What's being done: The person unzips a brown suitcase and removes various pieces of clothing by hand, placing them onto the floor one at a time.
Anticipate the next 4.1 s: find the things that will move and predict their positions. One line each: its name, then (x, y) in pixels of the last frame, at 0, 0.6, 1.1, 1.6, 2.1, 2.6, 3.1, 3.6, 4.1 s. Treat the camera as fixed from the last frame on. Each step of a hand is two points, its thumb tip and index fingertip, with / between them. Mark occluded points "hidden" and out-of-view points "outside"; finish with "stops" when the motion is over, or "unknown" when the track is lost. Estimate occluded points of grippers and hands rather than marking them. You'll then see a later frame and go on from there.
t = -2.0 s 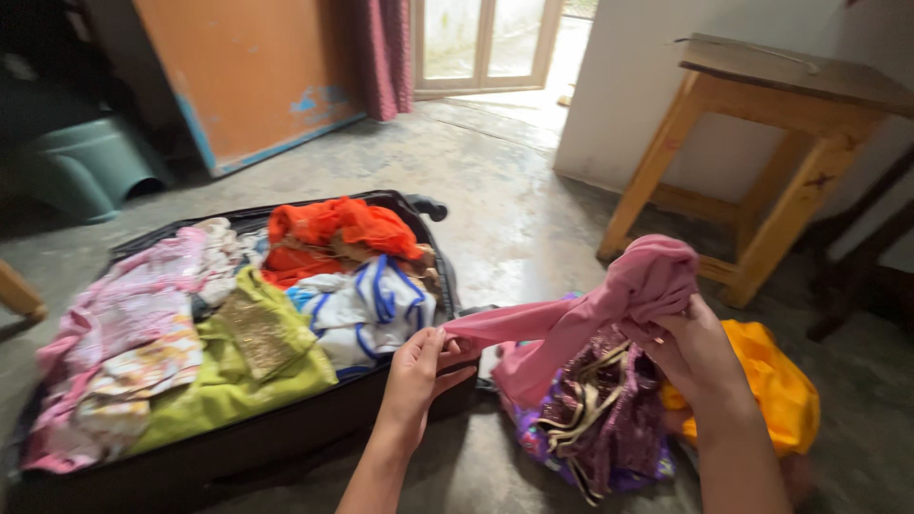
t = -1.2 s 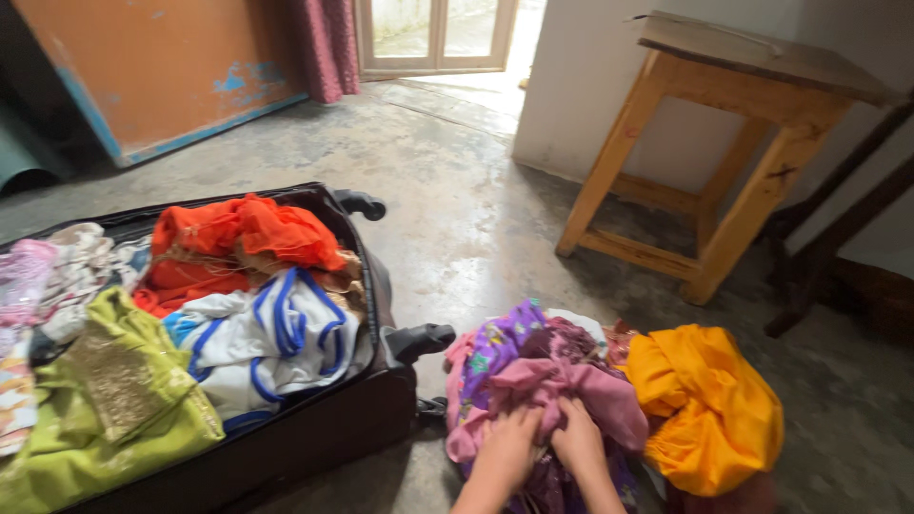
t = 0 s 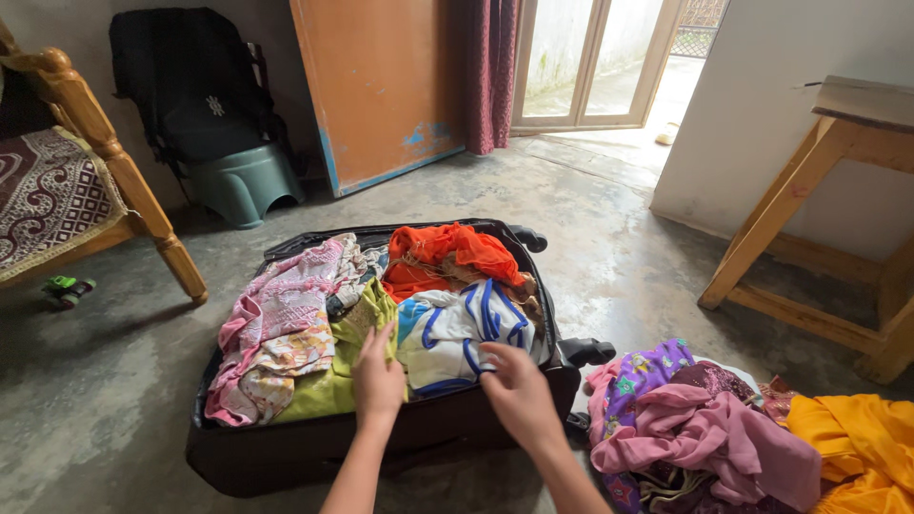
green garment with gold trim: (347, 357) (467, 372) (654, 408) (736, 445) (708, 464) (692, 455) (699, 458) stops
left hand: (390, 359)/(389, 317) (543, 402)/(546, 343) (560, 377)/(531, 347) (641, 413)/(655, 369) (679, 504)/(687, 459) (663, 475)/(676, 457) (586, 372)/(603, 358) (465, 311)/(464, 305) (450, 332)/(457, 317)
right hand: (485, 374)/(484, 347) (559, 394)/(522, 380) (779, 402)/(727, 380) (795, 422)/(751, 410) (768, 454)/(754, 447) (750, 453)/(789, 442) (612, 347)/(617, 335) (482, 355)/(497, 334) (474, 350)/(492, 333)

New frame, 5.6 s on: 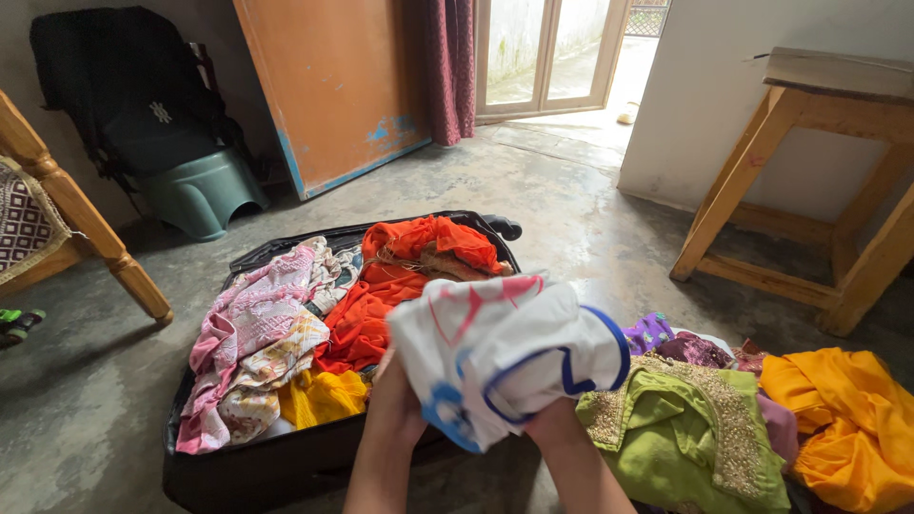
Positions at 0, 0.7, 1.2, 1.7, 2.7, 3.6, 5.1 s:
white garment with blue trim: (503, 354) (599, 441) (630, 441) (799, 474) (776, 453) (762, 449) (855, 478)
golden beige fringed cloth: (454, 266) (454, 266) (454, 266) (454, 266) (454, 266) (454, 266) (456, 302)
left hand: (408, 336)/(429, 322) (547, 436)/(550, 409) (545, 405)/(561, 409) (717, 400)/(724, 391) (709, 481)/(732, 426) (671, 436)/(699, 408) (429, 355)/(430, 360)
right hand: (557, 317)/(512, 293) (599, 335)/(561, 319) (676, 349)/(640, 337) (856, 396)/(816, 385) (778, 455)/(772, 456) (872, 484)/(869, 479) (483, 356)/(480, 307)

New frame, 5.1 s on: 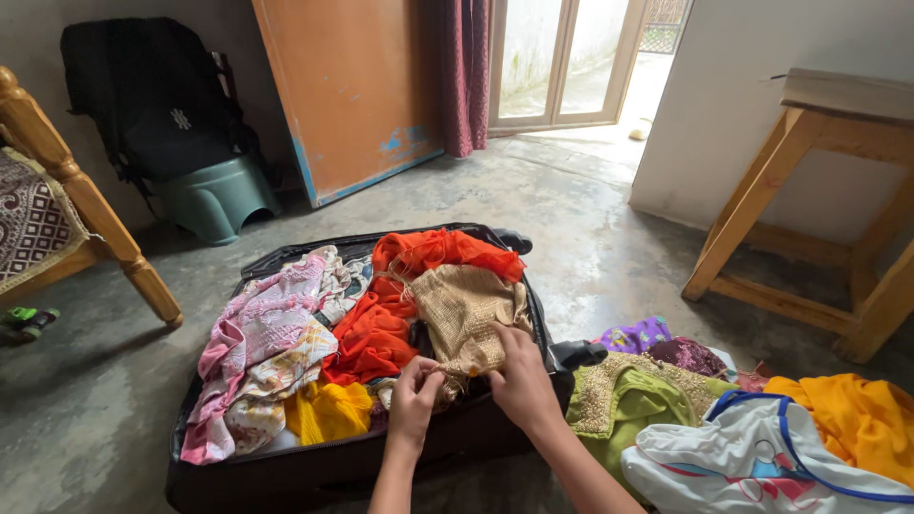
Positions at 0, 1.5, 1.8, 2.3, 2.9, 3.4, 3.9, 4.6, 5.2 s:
golden beige fringed cloth: (468, 317) (502, 453) (590, 463) (673, 448) (681, 440) (677, 445) (709, 427) (719, 426) (719, 426)
dark grey patterned garment: (421, 340) (421, 340) (421, 340) (421, 340) (421, 340) (421, 340) (421, 340) (467, 336) (473, 341)
left hand: (441, 370)/(442, 375) (480, 451)/(498, 422) (551, 474)/(564, 430) (628, 379)/(651, 384) (682, 383)/(665, 373) (667, 392)/(644, 378) (564, 325)/(570, 305) (437, 340)/(439, 326) (479, 407)/(492, 375)
right hand: (495, 373)/(493, 323) (546, 440)/(537, 419) (664, 415)/(640, 410) (810, 402)/(770, 395) (761, 435)/(791, 409) (742, 456)/(771, 430) (690, 396)/(710, 364) (492, 342)/(500, 323) (481, 339)/(481, 324)

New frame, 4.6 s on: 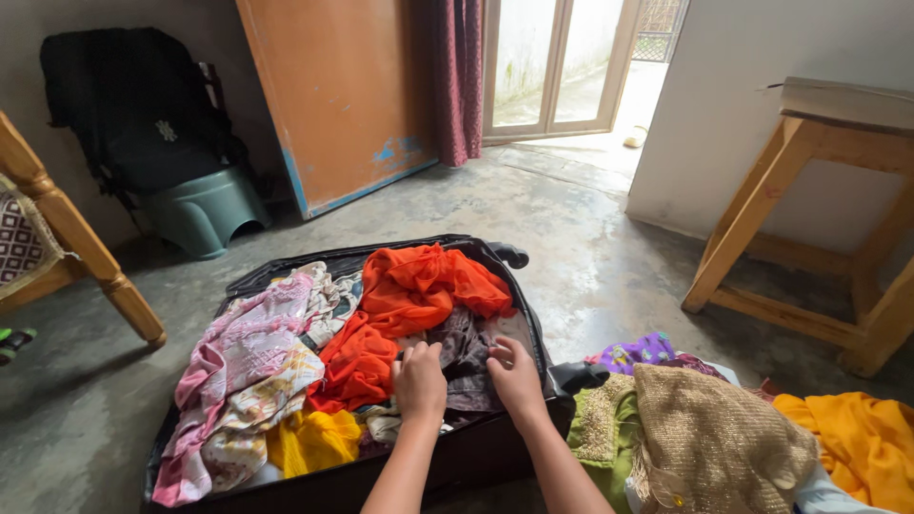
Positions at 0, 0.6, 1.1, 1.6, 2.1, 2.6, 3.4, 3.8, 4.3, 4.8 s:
dark grey patterned garment: (464, 354) (470, 360) (494, 351) (472, 366) (466, 376) (485, 379) (676, 413) (839, 432) (859, 477) (836, 472)
left hand: (434, 359)/(436, 344) (477, 431)/(490, 397) (436, 357)/(447, 359) (426, 362)/(438, 350) (427, 361)/(449, 349) (471, 385)/(476, 351) (622, 410)/(619, 358) (775, 436)/(774, 387) (775, 437)/(766, 392) (752, 479)/(787, 446)
right hand: (491, 360)/(499, 340) (479, 358)/(480, 342) (534, 334)/(509, 330) (524, 345)/(495, 335) (499, 363)/(494, 341) (502, 377)/(502, 338) (721, 392)/(693, 351) (871, 415)/(912, 373) (906, 483)/outside (880, 498)/(907, 446)

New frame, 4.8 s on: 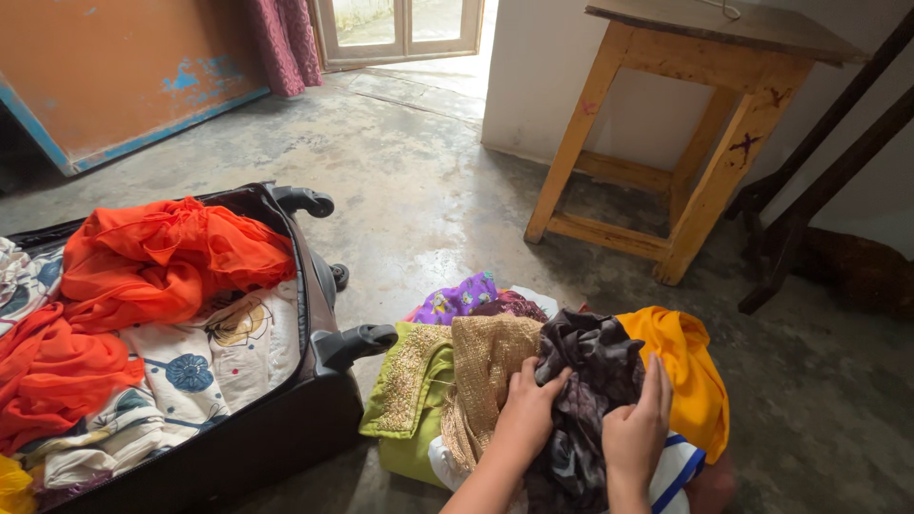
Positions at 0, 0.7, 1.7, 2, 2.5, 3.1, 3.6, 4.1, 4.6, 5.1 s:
dark grey patterned garment: (590, 395) (584, 387) (543, 388) stops
bright orange-red cloth: (136, 293) (136, 293) (136, 293) (146, 290) (136, 296) (195, 298) (201, 325) (181, 345) (201, 364) (192, 415)
left hand: (539, 408)/(570, 369) (503, 418)/(524, 377) (46, 396)/(33, 381) (41, 413)/(35, 392) (9, 422)/(21, 415) (66, 389)/(70, 387) (45, 454)/(75, 451) outside (16, 338)/(30, 342) outside
right hand: (635, 406)/(656, 353) (571, 411)/(578, 373) (143, 381)/(104, 337) (35, 406)/outside (55, 413)/(18, 398) (235, 337)/(222, 323) (190, 335)/(177, 325) (160, 355)/(138, 346) (169, 361)/(149, 352) (241, 347)/(216, 335)

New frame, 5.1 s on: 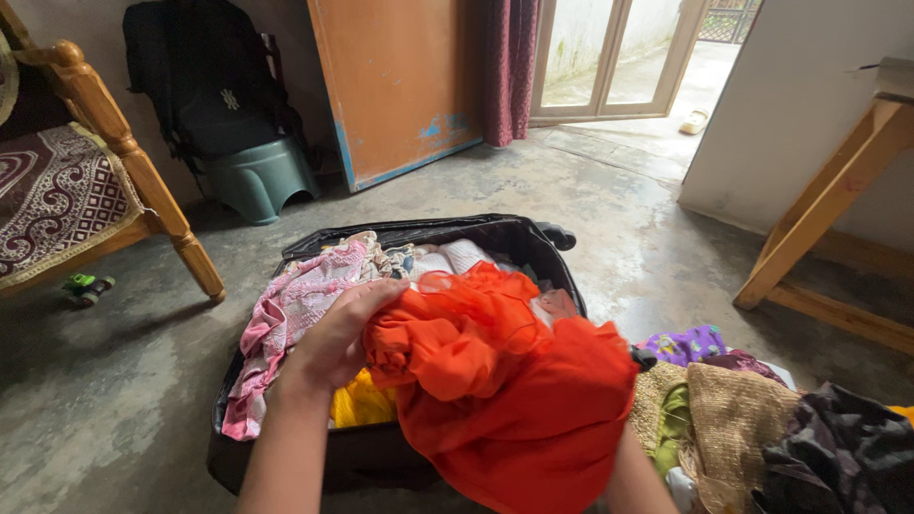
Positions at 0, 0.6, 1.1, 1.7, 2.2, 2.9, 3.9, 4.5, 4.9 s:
bright orange-red cloth: (500, 383) (503, 391) (508, 408) (733, 457) (899, 471) (842, 456) (802, 432) (760, 423) (760, 423)
left hand: (398, 283)/(425, 295) (456, 339)/(426, 289) (455, 339)/(452, 336) (615, 383)/(633, 386) (844, 445)/(778, 381) outside/(828, 460) (792, 512)/(796, 477) (623, 342)/(629, 324) (420, 311)/(427, 293)
right hand: (565, 339)/(541, 326) (573, 332)/(566, 313) (539, 355)/(526, 350) (794, 412)/(760, 400) outside/(871, 394) outside/(879, 442) (786, 447)/(791, 420) (634, 331)/(629, 300) (442, 319)/(437, 295)

